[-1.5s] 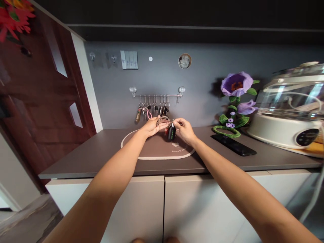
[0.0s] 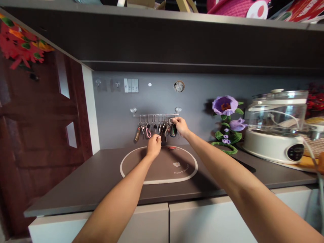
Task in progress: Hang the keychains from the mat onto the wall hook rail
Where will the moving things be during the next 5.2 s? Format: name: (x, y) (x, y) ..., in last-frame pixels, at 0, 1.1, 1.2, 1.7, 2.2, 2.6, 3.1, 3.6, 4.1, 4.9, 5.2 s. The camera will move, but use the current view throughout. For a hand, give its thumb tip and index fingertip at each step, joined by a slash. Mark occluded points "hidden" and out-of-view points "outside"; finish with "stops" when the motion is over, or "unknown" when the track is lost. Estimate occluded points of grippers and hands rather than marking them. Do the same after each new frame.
small red tag key: (172, 148) (172, 148) (172, 148) (172, 148) (172, 148) (170, 148) (170, 148) (168, 150) (168, 147) (177, 129) (177, 122)
left hand: (160, 137)/(161, 140) (160, 137)/(161, 140) (160, 137)/(161, 140) (161, 139)/(162, 142) (162, 144)/(164, 145) (162, 149)/(164, 149) (163, 150)/(164, 151) (163, 149)/(165, 149) (163, 144)/(165, 146) stops
right hand: (173, 119)/(173, 121) (171, 119)/(170, 121) (171, 119)/(170, 122) (171, 123)/(169, 124) (176, 138)/(174, 138) (170, 147)/(169, 146) (170, 148)/(168, 149) (169, 148)/(169, 150) (169, 142)/(168, 143) (178, 124)/(177, 127) (179, 117)/(177, 120)

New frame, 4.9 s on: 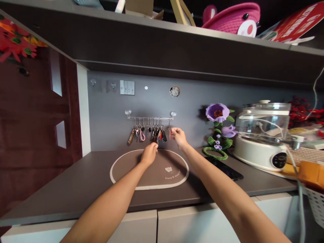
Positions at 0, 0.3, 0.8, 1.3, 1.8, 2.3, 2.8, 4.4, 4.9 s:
small red tag key: (170, 134) (171, 126) (171, 129) (169, 130) (169, 130) (169, 130) (169, 131) hidden hidden
tan strap keychain: (131, 136) (131, 136) (131, 136) (131, 136) (131, 136) (131, 136) hidden (143, 125) (143, 115)
pink loop keychain: (142, 136) (142, 136) (142, 136) (142, 136) (142, 136) (142, 136) hidden (148, 127) (149, 116)
left hand: (156, 146)/(158, 149) (157, 146)/(158, 149) (157, 146)/(158, 149) (159, 148)/(154, 137) (138, 173)/(128, 144) (138, 166)/(125, 146) unknown
right hand: (172, 128)/(171, 131) (173, 121)/(172, 124) (172, 125)/(171, 126) (171, 131)/(172, 127) (157, 168)/(167, 143) (158, 163)/(163, 145) (168, 129)/(172, 127) unknown

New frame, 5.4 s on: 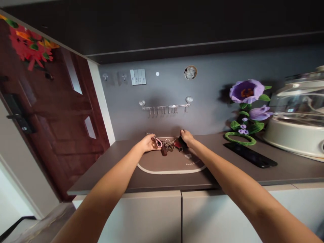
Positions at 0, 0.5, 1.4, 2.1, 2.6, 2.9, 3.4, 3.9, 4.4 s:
tan strap keychain: (151, 140) (146, 140) hidden hidden hidden hidden hidden hidden (142, 146)
pink loop keychain: (158, 142) (153, 148) stops
left hand: (156, 135)/(156, 138) (152, 136)/(151, 136) (152, 136)/(149, 139) (136, 138)/(135, 156) (145, 137)/(141, 149) (145, 131)/(144, 134) (148, 139)/(150, 138) (147, 142)/(149, 144) (143, 141)/(146, 144)

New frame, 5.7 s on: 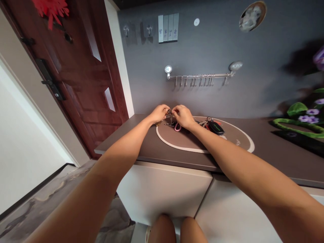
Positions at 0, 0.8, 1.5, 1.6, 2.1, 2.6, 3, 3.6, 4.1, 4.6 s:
tan strap keychain: (168, 115) (172, 111) (170, 111) (172, 106) (174, 93) (173, 95) (173, 97) stops
left hand: (167, 109)/(171, 112) (173, 106)/(174, 109) (169, 103)/(171, 106) (168, 103)/(170, 106) (167, 104)/(168, 108) (167, 106)/(168, 110) (167, 106)/(168, 110) (171, 111)/(171, 113) (172, 124)/(172, 123) (172, 125)/(173, 124)
right hand: (173, 111)/(172, 112) (177, 105)/(176, 107) (175, 104)/(176, 106) (177, 99)/(177, 102) (180, 86)/(178, 88) unknown

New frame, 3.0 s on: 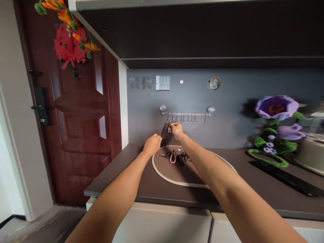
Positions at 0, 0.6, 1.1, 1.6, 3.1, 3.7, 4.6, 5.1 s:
black-headed key on ring: hidden hidden hidden hidden (166, 149) (169, 148) (172, 139) (173, 126)
left hand: (161, 138)/(161, 141) (164, 143)/(165, 145) (165, 155)/(166, 154) (166, 156)/(166, 155) (164, 145)/(163, 145) (166, 141)/(165, 142) (169, 147)/(167, 148) (164, 146)/(164, 148)
right hand: (170, 123)/(169, 125) (173, 138)/(171, 135) (171, 149)/(168, 149) (171, 150)/(168, 150) (171, 150)/(168, 150) (170, 144)/(170, 144) (174, 135)/(174, 137) (176, 119)/(175, 121)

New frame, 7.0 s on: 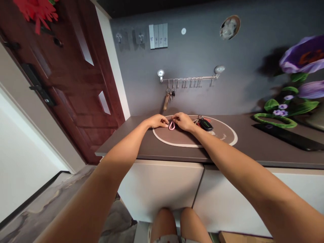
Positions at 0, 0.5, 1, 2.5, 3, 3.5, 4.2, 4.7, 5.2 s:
silver key on ring: hidden hidden (171, 119) (171, 115) (178, 100) (178, 92) (179, 96) stops
left hand: (168, 127)/(169, 125) (170, 124)/(170, 126) (169, 120)/(168, 121) (171, 112)/(171, 112) (170, 114)/(171, 118) (171, 115)/(170, 121) (170, 117)/(172, 119) (174, 120)/(174, 119) (176, 120)/(176, 121)
right hand: (174, 120)/(171, 119) (174, 120)/(171, 120) (174, 120)/(171, 121) (174, 111)/(173, 113) (181, 96)/(180, 98) (181, 88)/(180, 88) (180, 93)/(179, 92) (184, 108)/(183, 105) (183, 118)/(180, 117)

